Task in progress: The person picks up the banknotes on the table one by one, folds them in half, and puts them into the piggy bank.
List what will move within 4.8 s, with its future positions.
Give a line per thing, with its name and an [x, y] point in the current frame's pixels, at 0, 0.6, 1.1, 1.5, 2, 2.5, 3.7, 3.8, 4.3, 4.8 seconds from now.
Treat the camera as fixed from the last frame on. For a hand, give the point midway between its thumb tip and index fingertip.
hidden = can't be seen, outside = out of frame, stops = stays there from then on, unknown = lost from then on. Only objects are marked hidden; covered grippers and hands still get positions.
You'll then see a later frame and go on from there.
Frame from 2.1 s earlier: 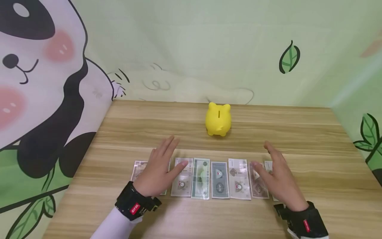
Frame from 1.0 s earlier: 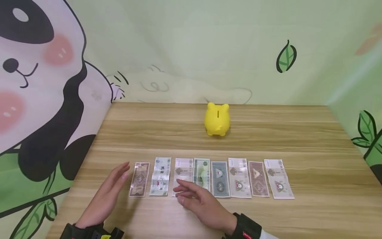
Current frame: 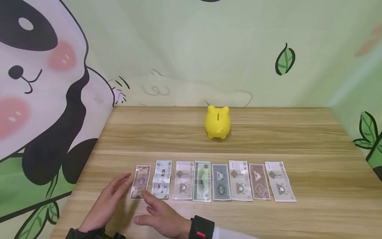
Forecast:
small brown banknote: [141, 182] [141, 182] [140, 183] [139, 184] [141, 174] [177, 166] [227, 142] [227, 142] [224, 150] [222, 153]
left hand: [133, 172] [135, 173] [133, 174] [132, 174] [132, 167] [169, 160] [220, 140] [218, 140] [216, 142] [216, 145]
right hand: [141, 196] [142, 197] [144, 197] [144, 197] [153, 182] [184, 165] [226, 143] [225, 142] [222, 143] [221, 145]

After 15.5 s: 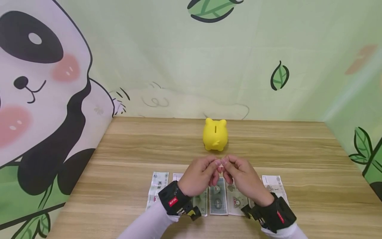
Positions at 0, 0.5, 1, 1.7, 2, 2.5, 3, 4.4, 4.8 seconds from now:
small brown banknote: [221, 165] [220, 165] [220, 162] [226, 159] [237, 154] [238, 155] [236, 155] [240, 156] [226, 146]
yellow piggy bank: [215, 135] [215, 135] [215, 135] [215, 135] [215, 135] [215, 135] hidden [216, 149] [216, 149]
left hand: [216, 164] [216, 164] [213, 161] [216, 160] [217, 150] [221, 141] unknown
right hand: [218, 162] [217, 162] [218, 159] [222, 158] [231, 153] [233, 153] [232, 154] [234, 152] [222, 140]

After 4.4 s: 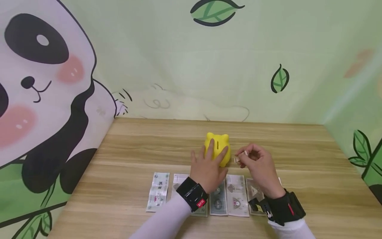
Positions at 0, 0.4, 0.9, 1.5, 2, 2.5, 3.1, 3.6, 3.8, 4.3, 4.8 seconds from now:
small brown banknote: [241, 157] [227, 147] [221, 137] [221, 140] [219, 142] hidden hidden hidden hidden hidden hidden
yellow piggy bank: [217, 149] [217, 150] [216, 149] [216, 149] [217, 150] [216, 149] [216, 149] [216, 149] [216, 149] [216, 145] [217, 141]
right hand: [234, 152] [223, 141] [213, 135] [212, 140] [214, 140] [214, 143] [214, 144] [214, 144] [214, 144] [214, 139] [215, 134]

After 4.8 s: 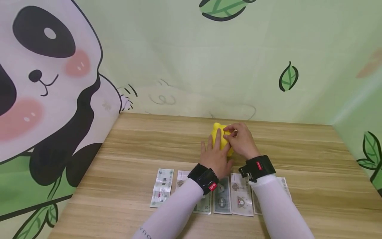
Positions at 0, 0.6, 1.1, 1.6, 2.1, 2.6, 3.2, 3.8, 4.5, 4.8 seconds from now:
pale pinkish-white banknote: [285, 188] [285, 188] [285, 188] [285, 188] [285, 188] [285, 188] [285, 188] [285, 188] [279, 197] [280, 195]
left hand: [227, 147] [227, 147] [226, 146] [227, 146] [228, 146] [254, 161] [265, 177] stops
right hand: [220, 132] [220, 132] [220, 132] [225, 135] [245, 152] [269, 166] [285, 178] [283, 182] stops

